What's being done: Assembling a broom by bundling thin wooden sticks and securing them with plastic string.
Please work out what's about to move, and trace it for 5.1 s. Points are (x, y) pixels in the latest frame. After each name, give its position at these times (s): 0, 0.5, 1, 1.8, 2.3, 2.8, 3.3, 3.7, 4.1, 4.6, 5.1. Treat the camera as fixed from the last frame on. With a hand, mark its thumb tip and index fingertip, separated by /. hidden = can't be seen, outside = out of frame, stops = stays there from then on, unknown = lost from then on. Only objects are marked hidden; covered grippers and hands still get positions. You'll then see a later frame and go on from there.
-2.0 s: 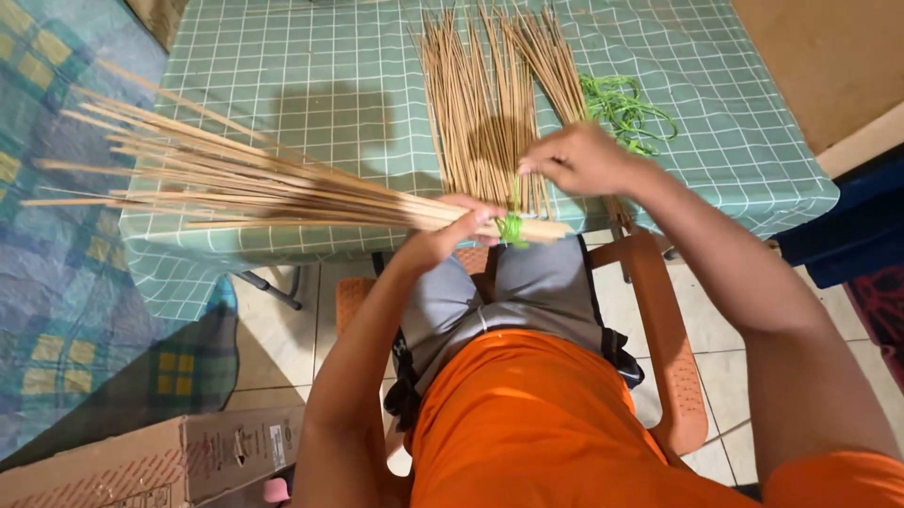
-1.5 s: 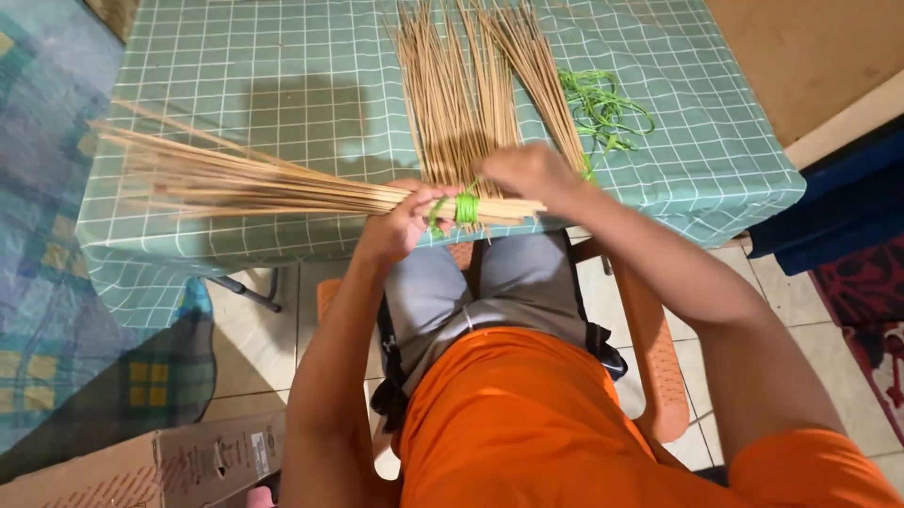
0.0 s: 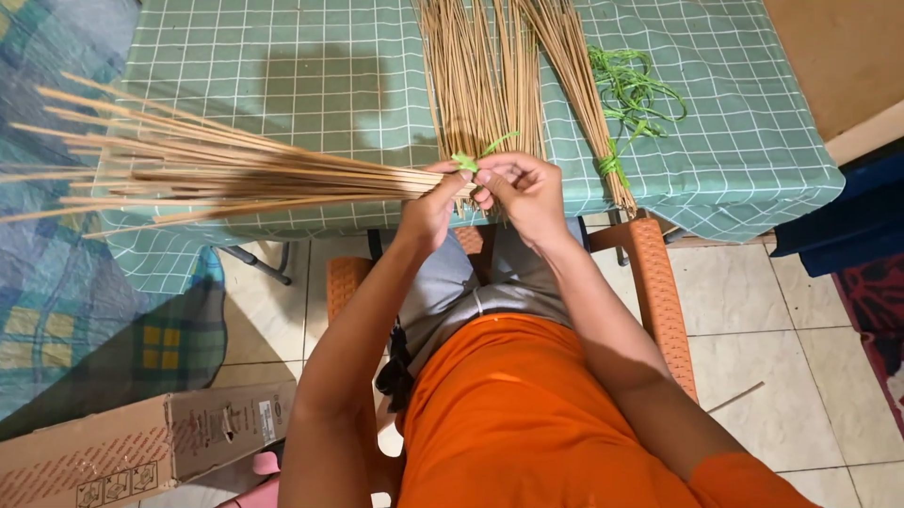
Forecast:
stick bundle tied with green string: (290, 172) (290, 169) (286, 170) (283, 157) (293, 141) (302, 108) (544, 30) (537, 31) (530, 42) (519, 38) (561, 30)
green plastic tying string: (466, 165) (467, 169) (468, 172) (474, 182) (469, 185) (463, 200) (540, 190) (539, 174) (537, 188) (535, 195) hidden
left hand: (475, 174)/(468, 163) (476, 170)/(477, 177) (471, 170)/(462, 173) (475, 179)/(458, 179) (460, 162)/(453, 170) (453, 160)/(441, 162) (550, 238)/(571, 244) (597, 250)/(612, 265) (591, 251)/(600, 266) (595, 255)/(601, 271) (577, 235)/(559, 252)
right hand: (479, 170)/(479, 162) (482, 181)/(489, 170) (482, 191)/(480, 182) (482, 190)/(493, 162) (478, 197)/(484, 179) (476, 210)/(462, 178) (517, 118)/(542, 48) (504, 113)/(529, 44) (504, 134)/(531, 74) (503, 133)/(529, 70) (548, 142)/(567, 87)

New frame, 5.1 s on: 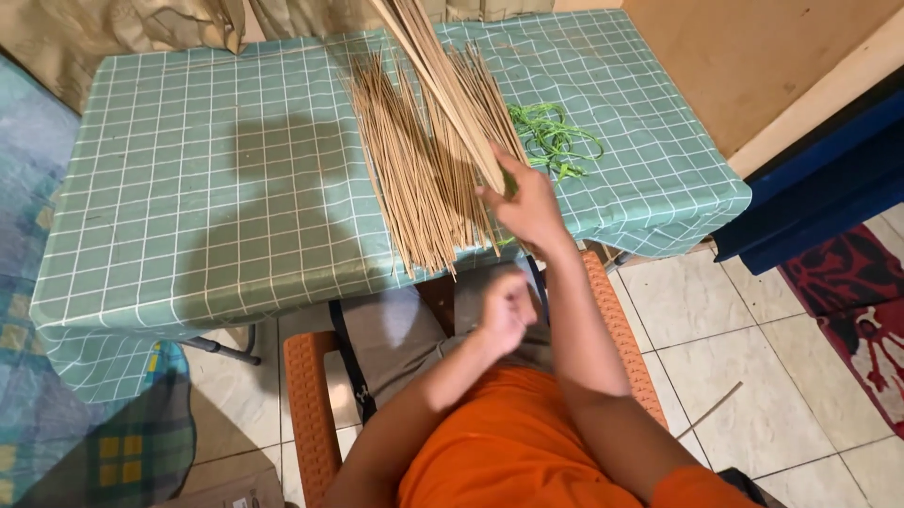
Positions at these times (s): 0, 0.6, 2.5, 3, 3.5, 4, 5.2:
stick bundle tied with green string: (459, 110) (494, 131) (485, 149) stops
left hand: (526, 274)/(512, 294) (406, 197)/(419, 220) (362, 189)/(374, 200) (372, 196)/(379, 208) (375, 197)/(381, 206) (433, 199)/(436, 198) (399, 201)/(422, 208)
right hand: (476, 198)/(485, 148) (515, 199)/(507, 163) unknown

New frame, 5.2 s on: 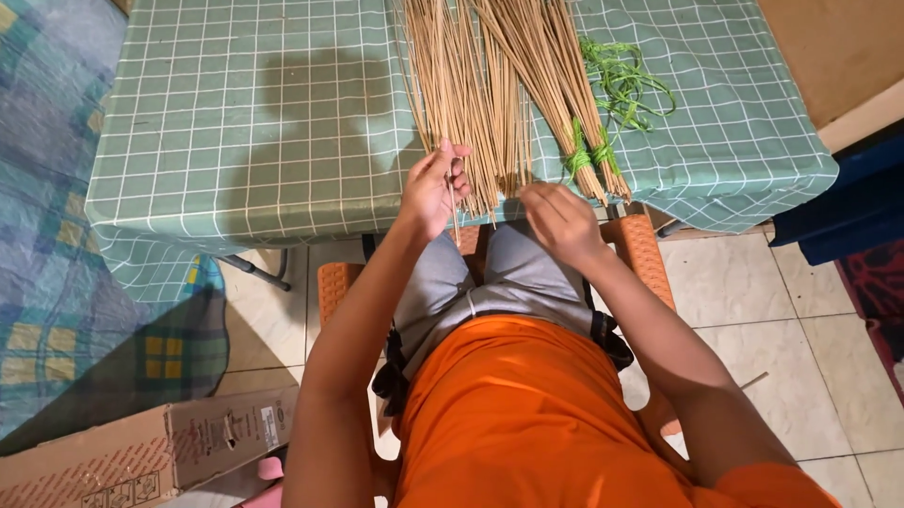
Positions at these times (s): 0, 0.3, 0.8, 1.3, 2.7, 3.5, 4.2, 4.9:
small bunch of thin wooden sticks: (444, 124) (448, 138) (455, 145) (456, 149) (404, 124) stops
left hand: (444, 139)/(466, 149) (447, 150)/(468, 155) (451, 160)/(471, 163) (453, 162)/(471, 173) (404, 140)/(425, 148) (404, 139)/(424, 147) (407, 138)/(424, 149) (409, 138)/(428, 142)
right hand: (525, 203)/(522, 197) (518, 240)/(518, 231) (487, 281)/(492, 284) (477, 305)/(485, 310) (503, 205)/(490, 197) (524, 205)/(519, 203) (560, 206)/(556, 203) (523, 207)/(519, 200)

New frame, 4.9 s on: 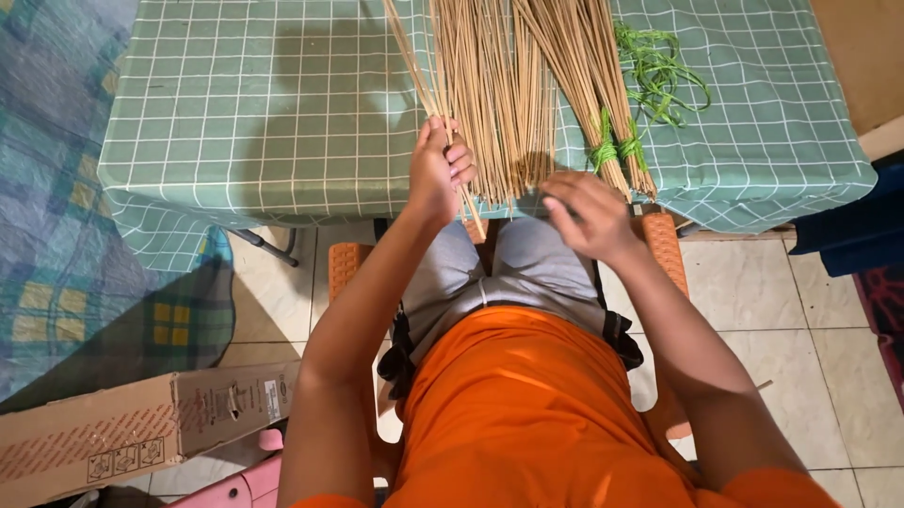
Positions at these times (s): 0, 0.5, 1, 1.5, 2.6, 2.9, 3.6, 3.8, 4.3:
small bunch of thin wooden sticks: (429, 107) (431, 107) (430, 108) (428, 110) (442, 112) (435, 109) (428, 111) (452, 121) (468, 136)
left hand: (432, 121)/(451, 126) (427, 122)/(449, 125) (428, 122)/(448, 128) (426, 122)/(445, 128) (440, 121)/(456, 112) (431, 115)/(461, 123) (437, 120)/(458, 129) (465, 133)/(484, 138) (466, 141)/(469, 140)
right hand: (546, 200)/(541, 193) (537, 204)/(521, 180) (535, 187)/(532, 180) (550, 183)/(546, 180) (534, 199)/(526, 166) (533, 188)/(525, 178) (542, 210)/(539, 202) (509, 266)/(498, 260) (473, 292)/(470, 280)

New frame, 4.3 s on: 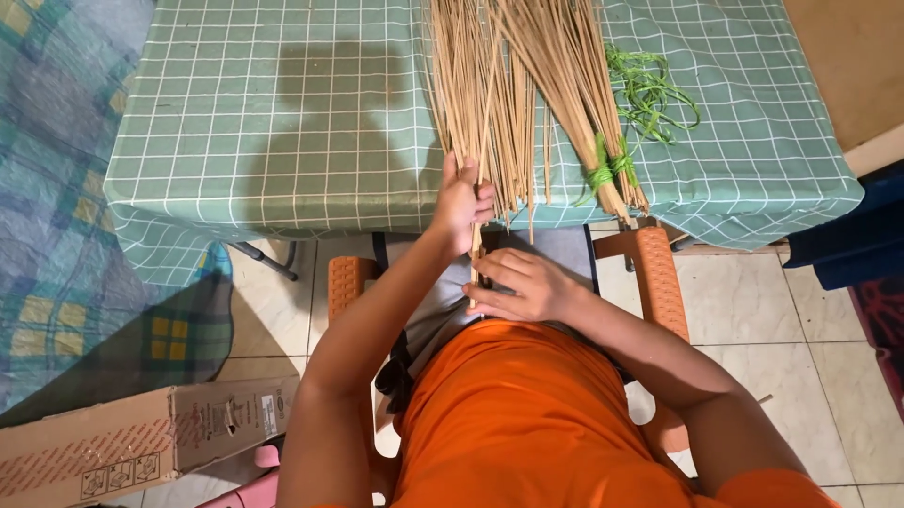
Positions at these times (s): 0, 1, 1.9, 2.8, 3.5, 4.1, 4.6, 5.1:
stick bundle tied with green string: (564, 102) (564, 102) (564, 102) (564, 102) (574, 92) (601, 74) (595, 100) (595, 100)
stick bundle tied with green string: (597, 96) (597, 96) (597, 96) (597, 96) (604, 82) (617, 69) (612, 93) (612, 93)
small bunch of thin wooden sticks: (466, 152) (431, 120) (454, 129) (435, 120) (446, 113) (437, 110) (432, 121) (431, 119)
left hand: (464, 158)/(467, 156) (429, 135)/(449, 160) (465, 155)/(480, 174) (439, 147)/(462, 165) (449, 150)/(468, 173) (451, 152)/(461, 164) stops
right hand: (471, 304)/(469, 293) (532, 224)/(522, 203) (491, 304)/(491, 307) (477, 296)/(473, 268) (576, 158)/(590, 131) (588, 158)/(602, 129) (557, 209)/(537, 173) (536, 209)/(527, 192)

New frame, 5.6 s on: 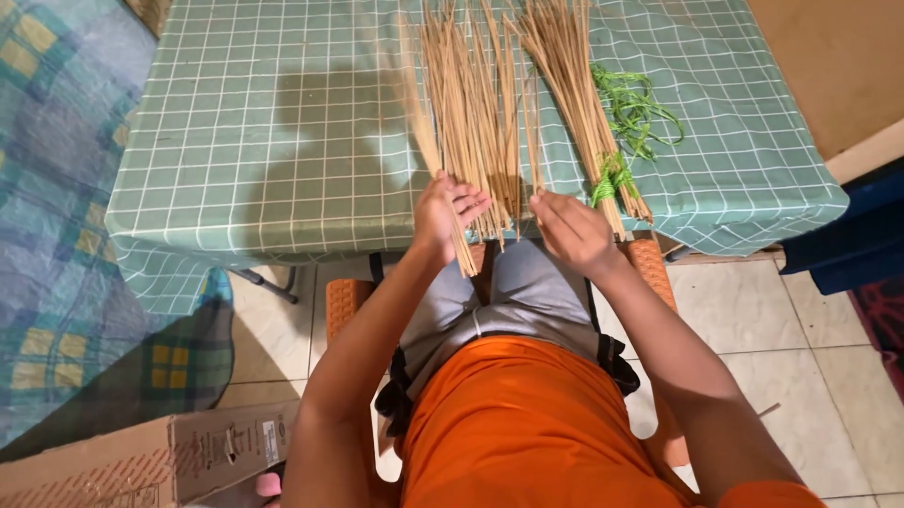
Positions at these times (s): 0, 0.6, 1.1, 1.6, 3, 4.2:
small bunch of thin wooden sticks: (427, 144) (422, 143) (452, 151) (441, 149) (420, 138) (406, 134)
left hand: (441, 174)/(452, 187) (422, 169)/(452, 185) (448, 180)/(472, 207) (445, 173)/(470, 200) (417, 162)/(441, 186) (407, 163)/(436, 181)
right hand: (537, 219)/(531, 207) (481, 288)/(467, 270) (485, 271)/(480, 261) (481, 266)/(489, 243) (530, 202)/(525, 200) (557, 220)/(521, 188)

